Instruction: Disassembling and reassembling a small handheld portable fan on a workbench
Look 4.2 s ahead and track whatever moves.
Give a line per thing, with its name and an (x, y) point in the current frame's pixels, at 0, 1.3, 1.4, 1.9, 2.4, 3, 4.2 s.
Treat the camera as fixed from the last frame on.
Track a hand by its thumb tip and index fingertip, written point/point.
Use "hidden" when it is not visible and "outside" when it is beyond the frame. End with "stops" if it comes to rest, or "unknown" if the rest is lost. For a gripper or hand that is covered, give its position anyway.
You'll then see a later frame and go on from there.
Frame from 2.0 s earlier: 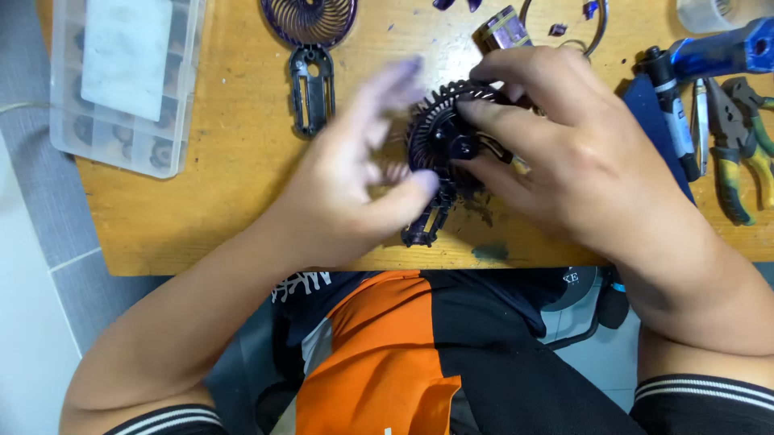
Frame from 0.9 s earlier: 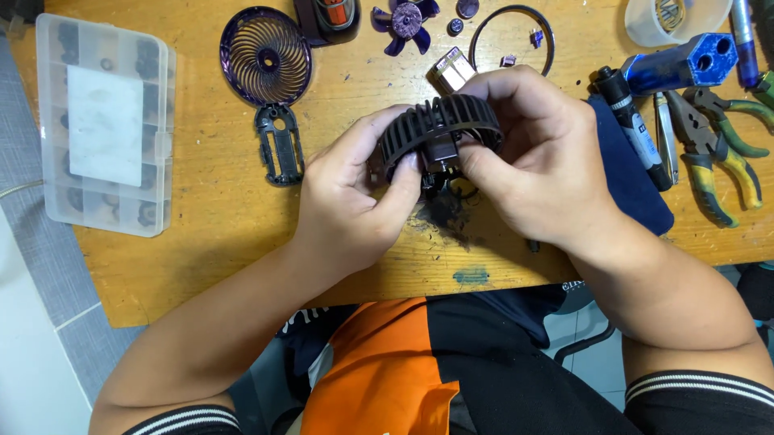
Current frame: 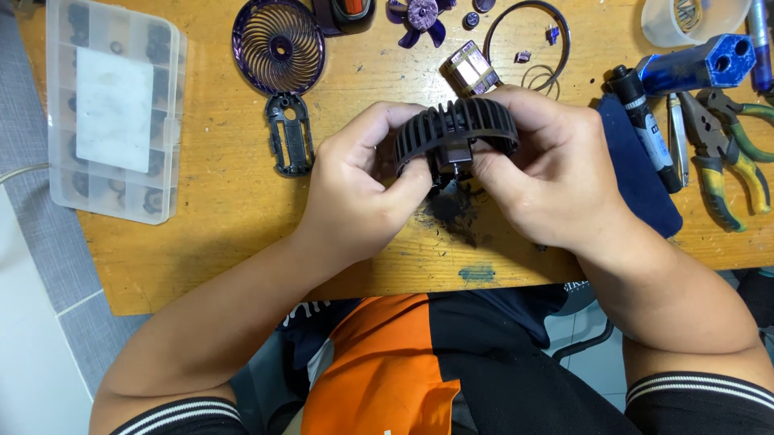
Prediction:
purple fan housing with motor and handle: (453, 145) (445, 146) (443, 146) (449, 156) (441, 173) (444, 188) (437, 198)
left hand: (418, 160)/(433, 135) (429, 159)/(427, 147) (430, 154)/(428, 139) (422, 174)/(433, 98) (410, 168)/(433, 133) (414, 184)/(427, 150) (412, 189)/(419, 167)
right hand: (478, 148)/(463, 130) (480, 120)/(473, 95) (477, 120)/(470, 94) (483, 133)/(484, 103) (471, 146)/(464, 117) (470, 162)/(465, 136) (455, 174)/(455, 146)

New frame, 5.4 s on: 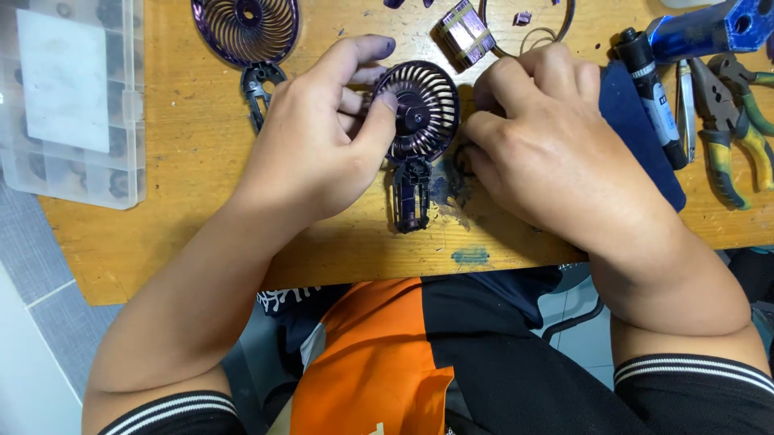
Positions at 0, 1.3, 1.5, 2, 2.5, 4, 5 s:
purple fan housing with motor and handle: (415, 127) (430, 141) (430, 141) (430, 141) (430, 141) (428, 100) (425, 100)
black rubber O-ring: (464, 160) (456, 113) (463, 101) (460, 103) (469, 132) (438, 117) (428, 114)
left hand: (395, 96)/(394, 49) outside outside unknown
right hand: (463, 141)/(490, 131) (466, 99)/(461, 87) (469, 89)/(465, 75) (469, 89)/(460, 76) (486, 119)/(486, 116) (462, 110)/(471, 107) (448, 112)/(456, 109)

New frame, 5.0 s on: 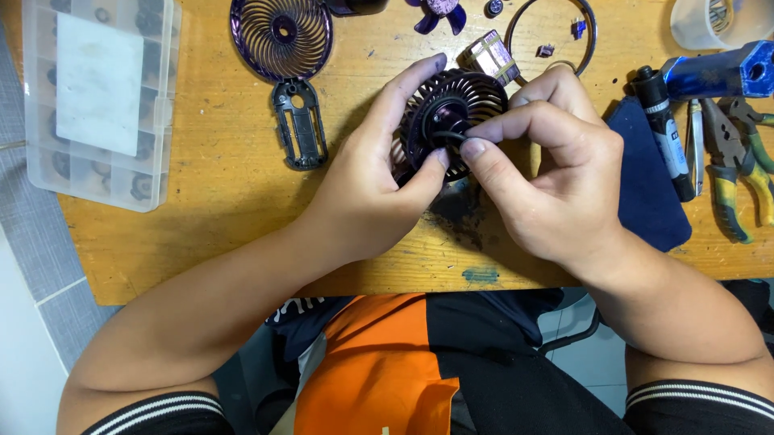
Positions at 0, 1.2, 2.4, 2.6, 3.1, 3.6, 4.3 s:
purple fan housing with motor and handle: (447, 126) (443, 128) (437, 129) (437, 127) (437, 112) (453, 125) (452, 122)
black rubber O-ring: (449, 139) (446, 135) (444, 127) (441, 124) (438, 110) (454, 132) (453, 127)
left hand: (440, 153)/(441, 57) (423, 155)/(443, 65) (430, 145)/(444, 60) (429, 144)/(441, 60) (426, 132)/(417, 45) (436, 147)/(424, 67) (443, 147)/(415, 71)
right hand: (468, 138)/(476, 136) (482, 123)/(487, 123) (470, 108)/(486, 99) (480, 111)/(465, 86) (457, 137)/(525, 104) (460, 146)/(494, 79) (473, 133)/(496, 74)

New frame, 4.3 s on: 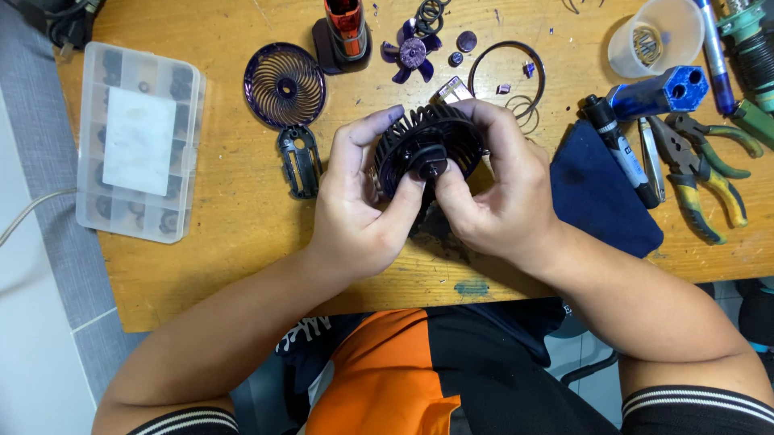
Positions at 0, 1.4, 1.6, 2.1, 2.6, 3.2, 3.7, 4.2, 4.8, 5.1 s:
purple fan housing with motor and handle: (427, 152) (434, 153) (431, 152) (421, 160) (432, 164) (431, 165) (431, 163) (428, 165) (433, 164) (429, 169)
left hand: (420, 172)/(392, 114) (419, 168)/(406, 109) (420, 166)/(405, 108) (421, 174)/(401, 117) (422, 183)/(418, 112) (408, 172)/(416, 111) (407, 176)/(417, 112) (405, 175)/(413, 109) (411, 175)/(416, 116) (408, 174)/(414, 115)
right hand: (444, 160)/(458, 112) (429, 165)/(436, 92) (438, 153)/(441, 78) (426, 171)/(432, 81) (428, 181)/(430, 89) (453, 165)/(437, 100) (456, 159)/(451, 104) (458, 156)/(451, 100) (456, 158)/(457, 111) (453, 164)/(482, 132)

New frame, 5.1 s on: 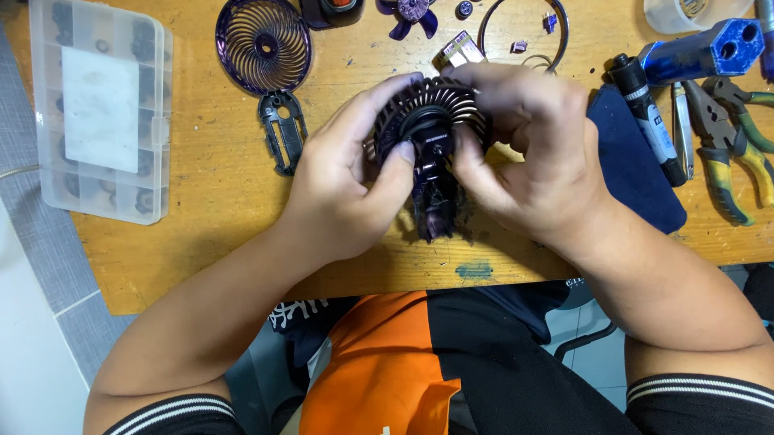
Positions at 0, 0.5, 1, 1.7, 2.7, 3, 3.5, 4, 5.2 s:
purple fan housing with motor and handle: (431, 143) (426, 139) (429, 132) (428, 123) (420, 122) (421, 131) (419, 126) (411, 135) (408, 136)
black rubber O-ring: (426, 123) (421, 120) (428, 123) (427, 119) (419, 114) (418, 118) (412, 108) (406, 117) (402, 123)
left hand: (406, 148)/(414, 77) (404, 138)/(409, 73) (400, 144)/(404, 74) (406, 138)/(395, 72) (404, 139)/(395, 71) (396, 132)/(401, 63) (403, 135)/(397, 57) (397, 134)/(408, 74) (395, 147)/(398, 74)
right hand: (458, 136)/(494, 98) (453, 128)/(442, 106) (459, 119)/(455, 116) (461, 108)/(472, 104) (457, 110)/(456, 104) (458, 124)/(451, 105) (446, 126)/(443, 99) (423, 178)/(432, 121) (424, 167)/(422, 133)

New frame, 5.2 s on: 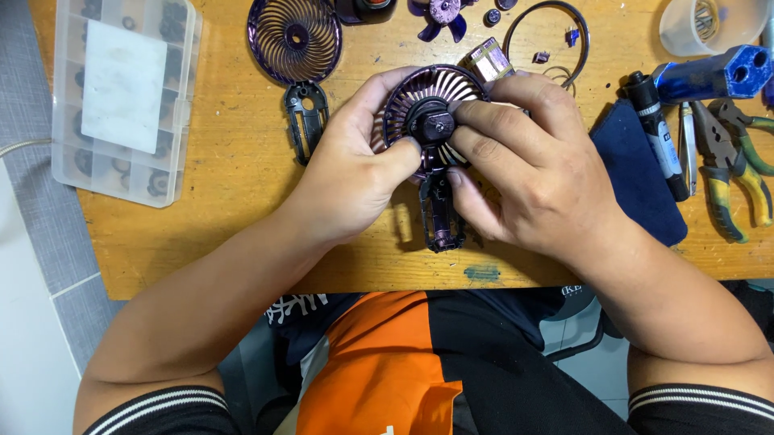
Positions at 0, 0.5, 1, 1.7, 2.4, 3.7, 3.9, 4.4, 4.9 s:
purple fan housing with motor and handle: (435, 135) (435, 139) (432, 134) (428, 127) (440, 142) (452, 144) (451, 144) (451, 146) (450, 160)
black rubber O-ring: (431, 122) (430, 125) (428, 120) (424, 113) (439, 138) (448, 136) (450, 140) (450, 140) (450, 156)
left hand: (419, 146)/(428, 75) (419, 151)/(430, 72) (417, 149)/(430, 72) (426, 135)/(424, 59) (428, 160)/(437, 88) (426, 157)/(450, 84) (426, 160)/(450, 86) (433, 156)/(461, 73) (431, 173)/(468, 94)
right hand: (452, 166)/(452, 132) (454, 163)/(454, 137) (451, 166)/(450, 143) (477, 163)/(472, 143) (473, 132)/(476, 119) (483, 128)/(495, 125) (494, 137)/(491, 145) (486, 142)/(474, 128) (476, 161)/(446, 136)

